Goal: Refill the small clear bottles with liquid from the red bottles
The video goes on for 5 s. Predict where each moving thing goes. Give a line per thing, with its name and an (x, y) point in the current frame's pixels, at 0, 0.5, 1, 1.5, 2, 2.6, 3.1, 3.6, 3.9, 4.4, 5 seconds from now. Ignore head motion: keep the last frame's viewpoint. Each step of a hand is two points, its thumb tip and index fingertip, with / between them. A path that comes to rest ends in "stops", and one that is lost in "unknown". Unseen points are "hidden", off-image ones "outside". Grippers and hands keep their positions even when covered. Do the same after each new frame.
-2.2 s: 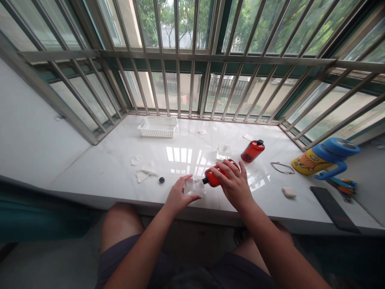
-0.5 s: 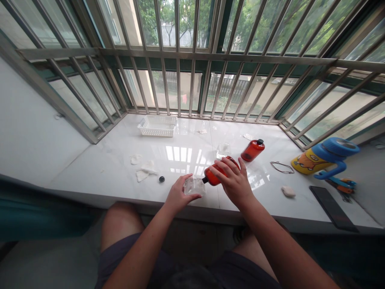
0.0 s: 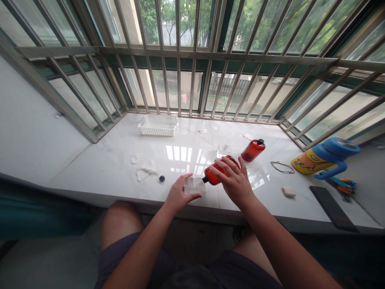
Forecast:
red bottle: (217, 172) (217, 171) (217, 171) (217, 170) (217, 169) (217, 169) (217, 168) (218, 177) (228, 178) (227, 179) (224, 179)
small clear square bottle: (194, 186) (194, 187) (194, 187) (194, 186) (195, 186) (194, 187) (194, 187) (194, 185) (193, 179) (193, 177) (200, 175)
left hand: (201, 195)/(192, 175) (201, 195)/(192, 175) (200, 195)/(192, 175) (200, 195)/(192, 175) (200, 195)/(192, 175) (201, 195)/(193, 175) (201, 196)/(193, 175) (199, 193)/(191, 175) (194, 186)/(184, 172) (193, 182)/(182, 168) (164, 180)/(166, 176)
right hand: (222, 173)/(211, 168) (223, 173)/(210, 168) (223, 173)/(210, 169) (222, 173)/(209, 169) (222, 172)/(209, 169) (219, 171)/(207, 171) (220, 172)/(207, 171) (219, 182)/(221, 166) (220, 182)/(232, 170) (218, 185)/(229, 173) (216, 185)/(226, 173)

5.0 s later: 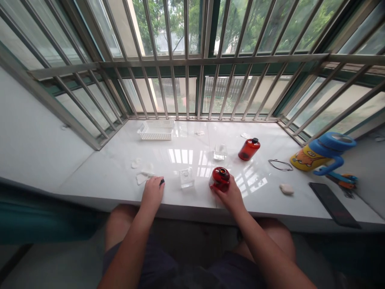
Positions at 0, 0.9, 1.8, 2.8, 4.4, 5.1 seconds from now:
red bottle: (220, 179) (220, 180) (219, 180) (223, 181) hidden (251, 162)
black bottle cap: (162, 181) (216, 169) (220, 172) (223, 171) hidden (258, 153)
white spray nozzle with tube: (149, 174) (149, 174) (149, 174) (149, 174) (149, 175) (168, 164)
left hand: (162, 183)/(165, 179) (217, 175)/(218, 172) (212, 168)/(212, 165) (235, 179)/(225, 161) (148, 179)/(153, 174) (169, 165)/(169, 161)

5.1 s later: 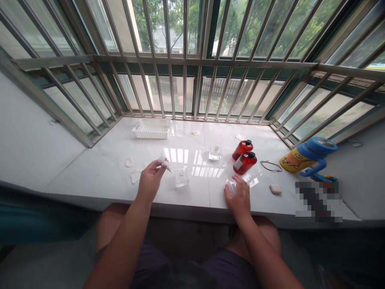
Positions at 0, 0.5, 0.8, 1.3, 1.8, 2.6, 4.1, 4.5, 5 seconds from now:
small clear square bottle: (182, 177) (182, 177) (182, 175) (194, 180) stops
white spray nozzle with tube: (164, 164) (178, 171) (182, 169) (195, 175) (194, 176) (194, 176) (196, 179) (196, 179) (194, 175)
left hand: (165, 165)/(164, 161) (183, 172)/(182, 169) (190, 180)/(182, 165) (202, 185)/(195, 174) (201, 184)/(196, 174) (202, 186)/(196, 174) (202, 186)/(196, 177) (202, 186)/(196, 178) (196, 185)/(192, 170)
right hand: (228, 185)/(232, 176) (229, 186)/(230, 180) (228, 186)/(229, 180) (210, 187)/(210, 178) (196, 182)/(198, 173) (193, 182)/(199, 172) (192, 188)/(203, 177) (193, 187)/(203, 178) (193, 180)/(196, 172)

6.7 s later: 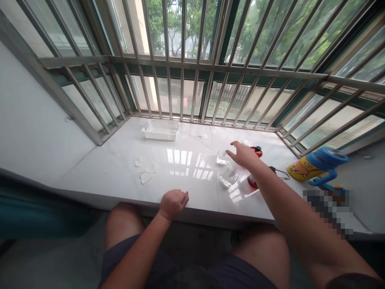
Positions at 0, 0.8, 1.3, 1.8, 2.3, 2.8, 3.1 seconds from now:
red bottle: (255, 153) (255, 153) (222, 155) (196, 158) stops
right hand: (227, 152)/(232, 146) (227, 141)/(233, 137) (220, 153)/(224, 144) (225, 181)/(223, 173) (240, 179)/(239, 173) (254, 149)/(256, 146) (254, 150)/(252, 148)

